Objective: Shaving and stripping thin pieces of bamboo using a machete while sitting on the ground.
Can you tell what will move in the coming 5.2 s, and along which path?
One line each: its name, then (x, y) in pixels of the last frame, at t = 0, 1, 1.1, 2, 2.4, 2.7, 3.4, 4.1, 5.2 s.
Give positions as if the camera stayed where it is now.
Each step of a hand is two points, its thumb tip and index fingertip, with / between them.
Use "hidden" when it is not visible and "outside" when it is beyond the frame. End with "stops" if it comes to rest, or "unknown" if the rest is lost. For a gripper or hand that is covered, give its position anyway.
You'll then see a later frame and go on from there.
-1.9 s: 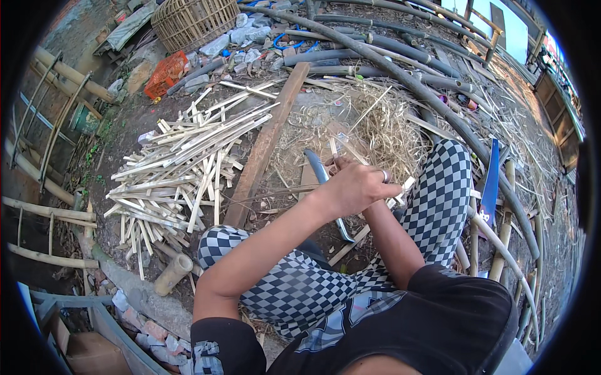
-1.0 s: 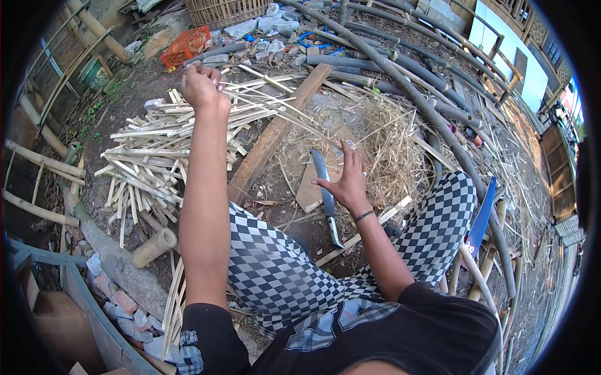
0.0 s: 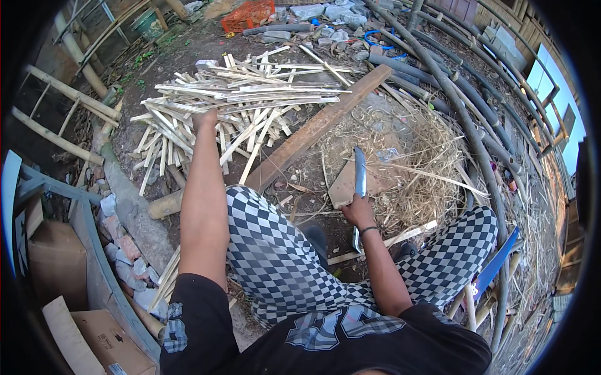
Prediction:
machete: (361, 187) (361, 187) (361, 187) (361, 187) (361, 187) (361, 187) (361, 187) (365, 199) (433, 133)
pale bamboo strip: hidden (245, 83) (264, 77) (401, 131) (385, 129) (370, 100) (373, 84) (378, 113) (367, 119)
left hand: (211, 104)/(198, 112) (198, 110)/(191, 110) (212, 102)/(207, 100) (406, 138)/(422, 115) (395, 112)/(405, 94) (378, 69)/(376, 47) (370, 64)/(365, 45) (389, 72)/(384, 51) (366, 56)/(352, 44)
right hand: (338, 204)/(353, 194) (343, 198)/(354, 196) (340, 186)/(349, 186) (382, 153)/(383, 151) (390, 159)/(394, 157) (389, 143)/(404, 135) (423, 179)/(422, 167) (355, 216)/(368, 209) (411, 127)/(406, 138)

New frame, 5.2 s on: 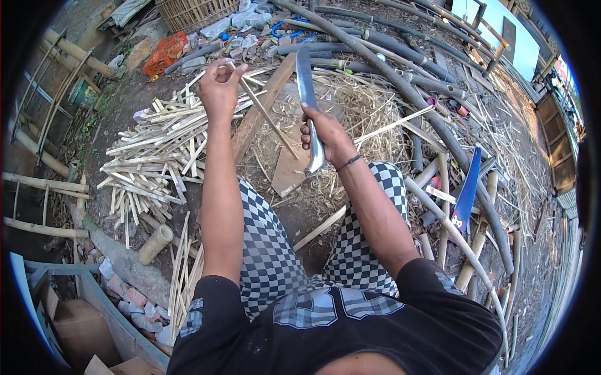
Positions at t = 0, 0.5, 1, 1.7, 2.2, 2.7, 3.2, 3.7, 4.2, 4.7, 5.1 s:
machete: (309, 105) (302, 170) (292, 167) (277, 155) (279, 153) (281, 148) (260, 132) (257, 119) (298, 116) (286, 111) (294, 109)
pale bamboo strip: (266, 115) (241, 129) (233, 122) (243, 120) (243, 117) (250, 115) (245, 115) (245, 105) (264, 121) (267, 120) (261, 121)
left hand: (244, 65)/(230, 60) (189, 90)/(183, 90) (183, 93)/(187, 95) (195, 83)/(198, 88) (203, 80)/(206, 83) (212, 75)/(215, 79) (212, 78)/(214, 81) (222, 75)/(224, 78) (235, 86)/(237, 87) (247, 91)/(248, 92) (234, 86)/(237, 84)
right hand: (302, 105)/(304, 116) (298, 168)/(298, 174) (291, 168)/(289, 174) (278, 155)/(277, 164) (279, 154)/(278, 162) (279, 148)/(277, 156) (263, 134)/(263, 147) (262, 126)/(261, 138) (279, 130)/(288, 132) (281, 133)/(286, 135) (286, 125)/(291, 127)

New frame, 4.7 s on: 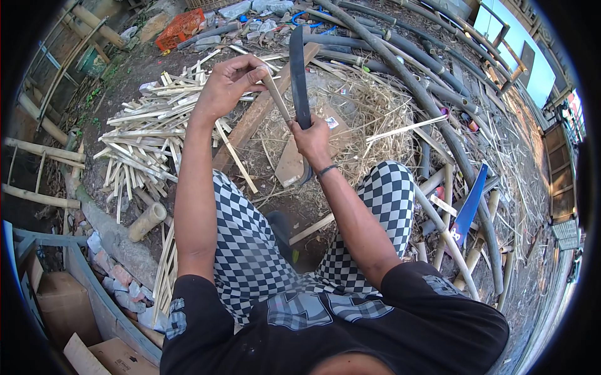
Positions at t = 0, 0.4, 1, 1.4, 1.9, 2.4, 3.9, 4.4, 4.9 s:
machete: (300, 98) (311, 96) (431, 96) (370, 81) (265, 99) (247, 92) (276, 128) stops
pale bamboo strip: (281, 104) (275, 103) (276, 108) (278, 108) (284, 120) (282, 118) (265, 120) stops
left hand: (265, 69)/(266, 70) (252, 62)/(256, 61) (247, 61)/(248, 60) (256, 69)/(250, 56) (253, 96)/(247, 88) (242, 94)/(233, 90) (219, 93)/(209, 93) (229, 94)/(219, 92) (221, 95)/(211, 92)
right hand: (293, 120)/(298, 123) (300, 111)/(305, 114) (411, 92)/(411, 98) (362, 104)/(359, 101) (286, 144)/(291, 138) (275, 150)/(279, 135) (286, 159)/(286, 150) (290, 155)/(290, 144) (291, 161)/(289, 150)

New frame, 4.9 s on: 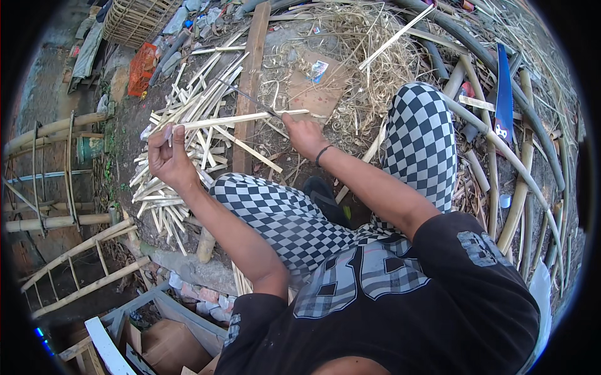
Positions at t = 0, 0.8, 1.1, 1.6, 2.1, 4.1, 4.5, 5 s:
machete: (263, 105) (231, 116) (289, 113) (299, 117) (307, 122) (190, 120) (184, 118) (229, 114)
pale bamboo strip: (239, 118) (234, 121) (236, 120) (238, 120) (236, 119) (233, 126) stops
left hand: (183, 123)/(172, 128) (176, 131)/(167, 136) (172, 132)/(165, 136) (171, 130)/(163, 133) (171, 128)/(162, 131) (173, 125)/(170, 132) (169, 126)/(166, 130) (166, 129)/(164, 132)
right hand: (294, 128)/(287, 119) (280, 139)/(274, 129) (312, 136)/(308, 128) (318, 137)/(315, 130) (326, 142)/(325, 137) (235, 155)/(225, 136) (240, 154)/(231, 137) (259, 145)/(255, 133)

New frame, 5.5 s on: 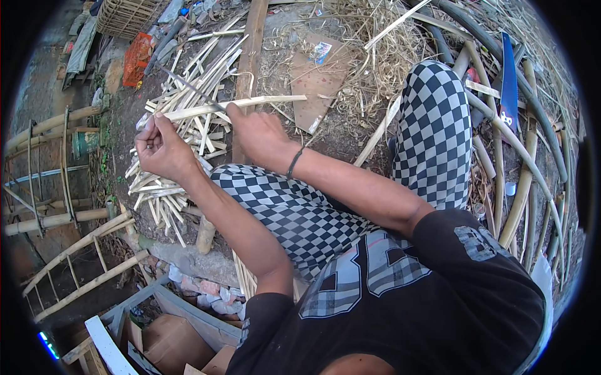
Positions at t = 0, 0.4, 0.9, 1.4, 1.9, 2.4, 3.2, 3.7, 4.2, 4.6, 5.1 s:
machete: (207, 97) (216, 96) (190, 101) (234, 92) (277, 105) (299, 108) (216, 100) (270, 91) (238, 97) (255, 102) (268, 88)
pale bamboo strip: (230, 104) (229, 105) (237, 101) (232, 102) (232, 105) (233, 104) (244, 101) (254, 103) stops
left hand: (159, 111)/(155, 116) (161, 110)/(158, 115) (158, 111)/(154, 116) (157, 111)/(154, 116) (156, 114)/(153, 119) (157, 114)/(154, 119) (150, 106)/(155, 89) (153, 110)/(160, 105) (145, 111)/(158, 106) (148, 115)/(157, 109) (146, 109)/(157, 106)
right hand: (251, 127)/(245, 112) (262, 119)/(254, 105) (245, 126)/(238, 112) (275, 118)/(269, 108) (300, 119)/(297, 110) (319, 127)/(318, 121) (258, 127)/(262, 120) (292, 126)/(291, 115) (264, 128)/(266, 119) (278, 125)/(275, 115) (289, 117)/(291, 113)

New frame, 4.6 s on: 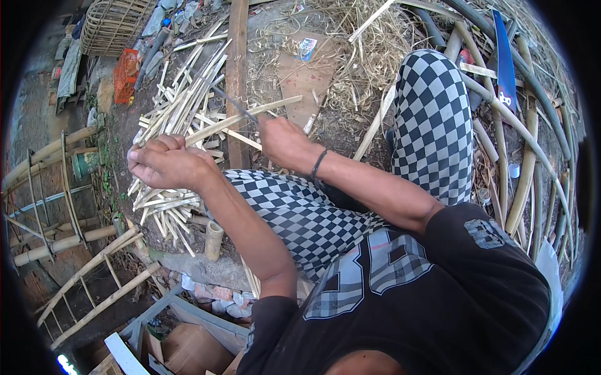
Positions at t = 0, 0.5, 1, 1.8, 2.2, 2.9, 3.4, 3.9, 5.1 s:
machete: (242, 112) (254, 95) (250, 110) (284, 100) (282, 97) (299, 103) (304, 100) (274, 98) (236, 99)
pale bamboo strip: (237, 118) (235, 116) (233, 121) (234, 117) (230, 120) (232, 120) (226, 122) (217, 114) (227, 125)
left hand: (134, 146)/(142, 138) (131, 142)/(142, 136) (129, 157)/(137, 149) (129, 156)/(137, 150) (128, 159)/(137, 151) (131, 158)/(137, 150) (134, 155)/(136, 145) (144, 128)/(149, 115) (131, 147)/(180, 134)
right hand: (268, 132)/(264, 123) (279, 122)/(280, 117) (273, 131)/(272, 122) (301, 116)/(299, 111) (296, 118)/(294, 111) (311, 120)/(311, 116) (324, 123)/(326, 119) (288, 116)/(294, 119) (266, 125)/(274, 129)

